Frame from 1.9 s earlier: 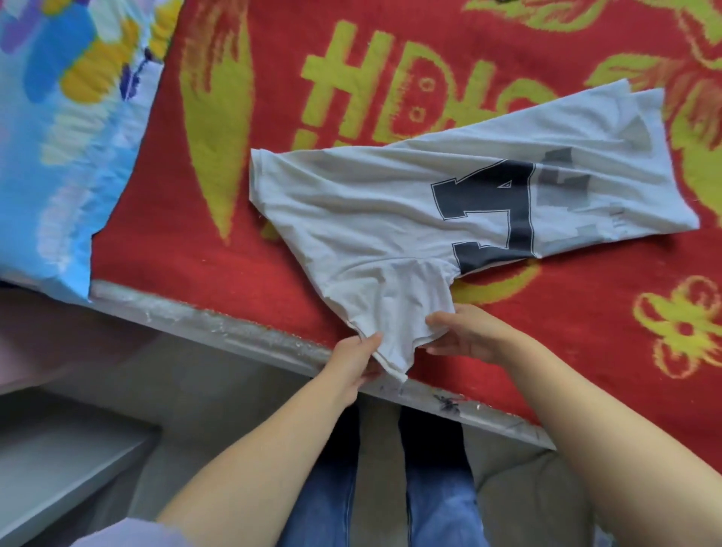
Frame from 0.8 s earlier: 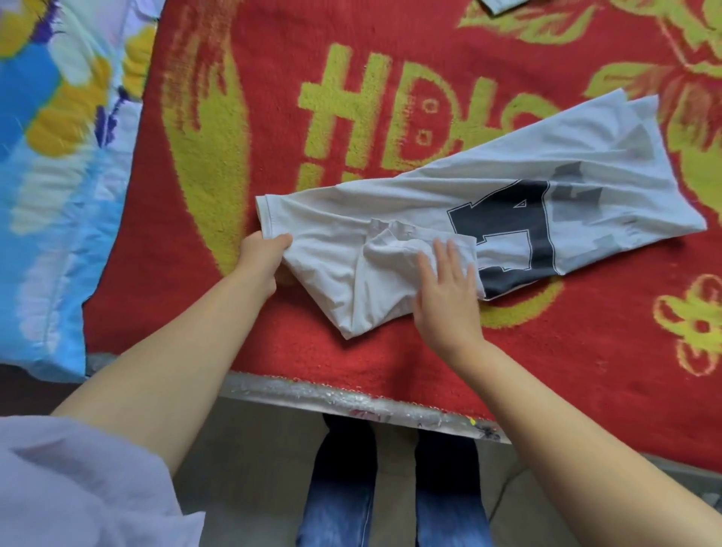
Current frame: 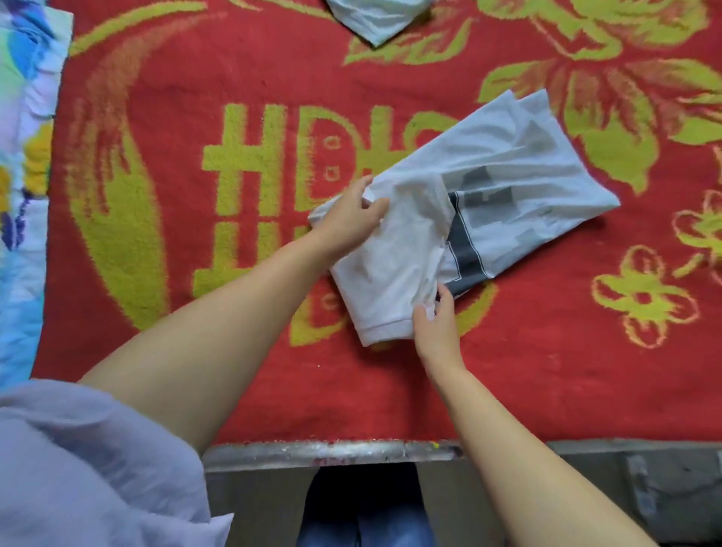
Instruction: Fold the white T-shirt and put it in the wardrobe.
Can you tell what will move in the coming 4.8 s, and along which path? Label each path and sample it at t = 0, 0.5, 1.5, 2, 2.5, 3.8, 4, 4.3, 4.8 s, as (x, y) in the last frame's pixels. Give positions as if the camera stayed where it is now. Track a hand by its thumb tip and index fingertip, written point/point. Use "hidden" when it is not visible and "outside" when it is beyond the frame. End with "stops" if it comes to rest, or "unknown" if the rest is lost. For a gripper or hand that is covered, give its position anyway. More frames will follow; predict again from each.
white T-shirt with black print: (457, 209) (473, 216) (420, 243) (421, 242) (420, 245) (411, 269) (416, 264) (415, 265) (406, 289)
left hand: (386, 202)/(375, 178) (330, 237)/(359, 234) (308, 291)/(295, 292) (312, 297)/(299, 296) (296, 312)/(279, 282) (344, 246)/(333, 253) (355, 287)/(357, 245) (328, 298)/(362, 282) (358, 239)/(351, 244)
right hand: (417, 308)/(420, 285) (370, 309)/(375, 260) (393, 389)/(391, 328) (384, 389)/(390, 327) (398, 378)/(376, 327) (460, 315)/(470, 312) (402, 348)/(440, 302) (416, 344)/(409, 298) (480, 301)/(462, 280)

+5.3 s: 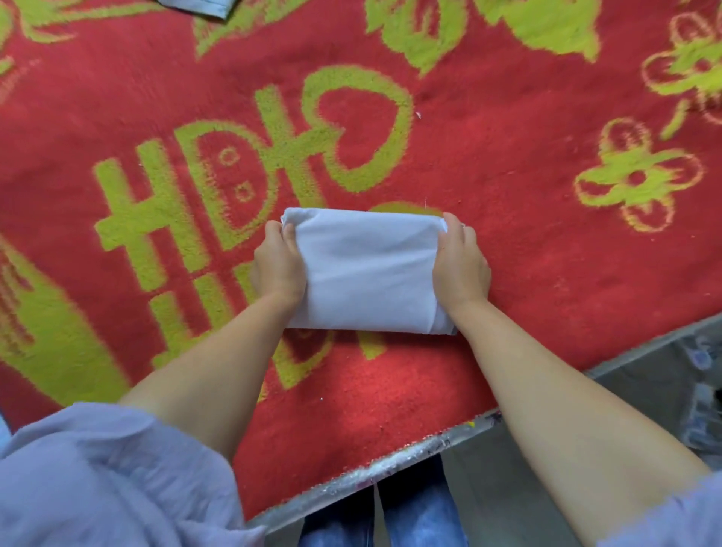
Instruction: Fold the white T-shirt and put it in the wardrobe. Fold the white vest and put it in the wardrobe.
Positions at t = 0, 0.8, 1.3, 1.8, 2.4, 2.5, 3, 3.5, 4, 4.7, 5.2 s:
white T-shirt with black print: (370, 271) (378, 260) (58, 247) hidden hidden hidden outside outside outside outside outside
left hand: (284, 223)/(284, 238) (329, 283)/(360, 249) outside/(23, 167) unknown
right hand: (445, 234)/(450, 213) (412, 295)/(387, 251) (259, 223)/(90, 144) unknown

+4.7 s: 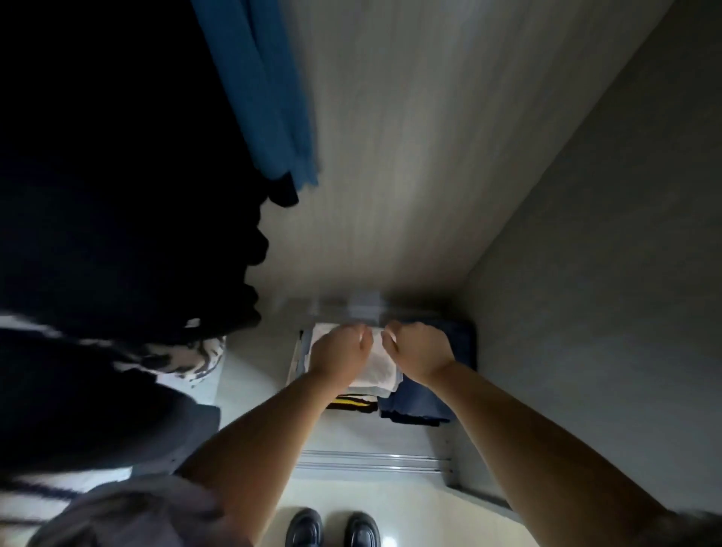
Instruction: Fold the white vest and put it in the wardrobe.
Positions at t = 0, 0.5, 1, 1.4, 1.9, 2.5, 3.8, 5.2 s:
left hand: (365, 326)/(361, 345) (398, 311)/(380, 342) outside unknown
right hand: (383, 328)/(389, 331) (492, 377)/(484, 382) outside unknown

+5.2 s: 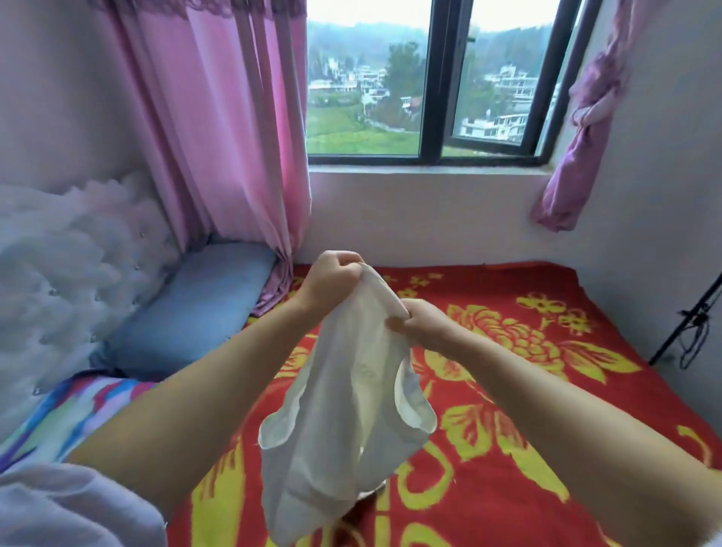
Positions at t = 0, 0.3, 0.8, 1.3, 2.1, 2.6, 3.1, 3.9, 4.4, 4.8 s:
white sleeveless vest: (344, 406) (373, 385) (409, 364) (422, 357) (351, 345) (406, 367) (390, 364) (430, 381) (432, 382) (424, 377)
left hand: (356, 274)/(369, 284) (393, 261)/(388, 243) (315, 192)/(322, 210) (314, 202)/(320, 215) (366, 102)/(372, 126) (289, 215)/(295, 223) (356, 235)/(363, 245) (412, 261)/(404, 219) (421, 221)/(413, 234) (435, 196)/(431, 216)
right hand: (385, 322)/(387, 326) (385, 265)/(393, 265) (507, 278)/(503, 282) (527, 200)/(550, 210) (451, 294)/(444, 305) (509, 236)/(508, 253) (469, 227)/(462, 245) (451, 231)/(420, 226) (514, 224)/(517, 239) (477, 229)/(479, 232)

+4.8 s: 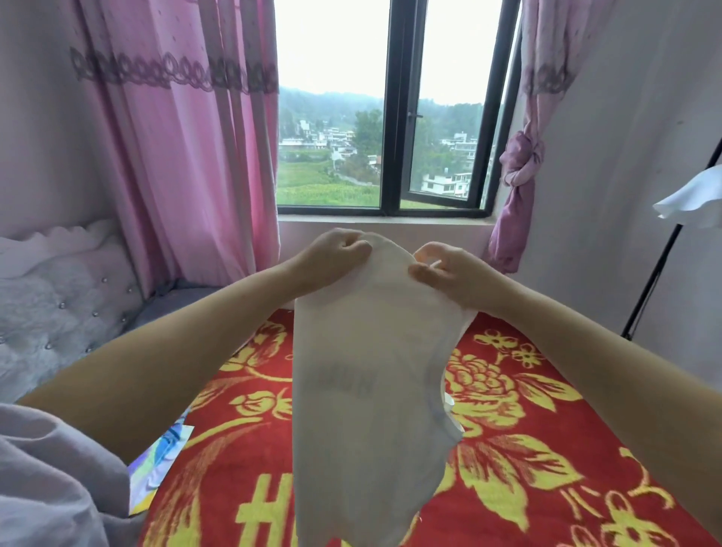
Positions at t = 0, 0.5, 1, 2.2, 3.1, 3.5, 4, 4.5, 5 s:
white sleeveless vest: (372, 395) (405, 372) (437, 421) (416, 526) (421, 528) (416, 536) (411, 537) (420, 534) (415, 541)
left hand: (374, 244)/(371, 259) (425, 220)/(404, 207) (393, 446)/(389, 432) outside outside (479, 515)/(473, 514) (487, 509)/(475, 496) (484, 529)/(478, 505) outside/(488, 527)
right hand: (407, 269)/(410, 271) (463, 242)/(456, 246) (434, 457)/(424, 454) outside (470, 499)/(470, 498) (475, 452)/(467, 447) (480, 434)/(483, 438) (500, 434)/(500, 435) (514, 451)/(514, 451)

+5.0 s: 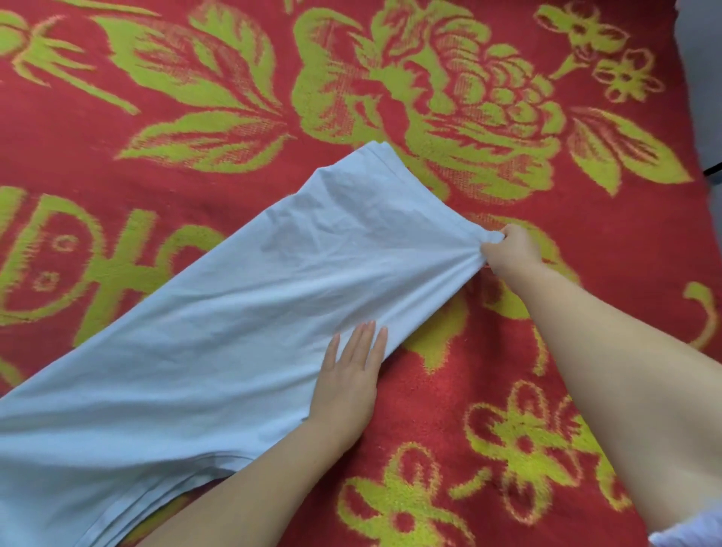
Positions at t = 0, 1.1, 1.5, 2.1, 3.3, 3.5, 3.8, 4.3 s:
white sleeveless vest: (231, 344) (255, 325) (273, 326) (196, 365) (232, 345) (249, 336) (206, 370) (174, 404)
left hand: (360, 389)/(376, 346) (287, 296)/(280, 261) (11, 479)/outside outside (34, 451)/(110, 414) (78, 400)/(133, 381) outside/(42, 443) (83, 370)/(73, 385)
right hand: (488, 247)/(489, 247) (302, 238)/(300, 202) (138, 473)/(136, 426) outside/(49, 518) (68, 509)/(109, 432) (148, 487)/(164, 419) outside/(91, 508) (152, 486)/(220, 462)

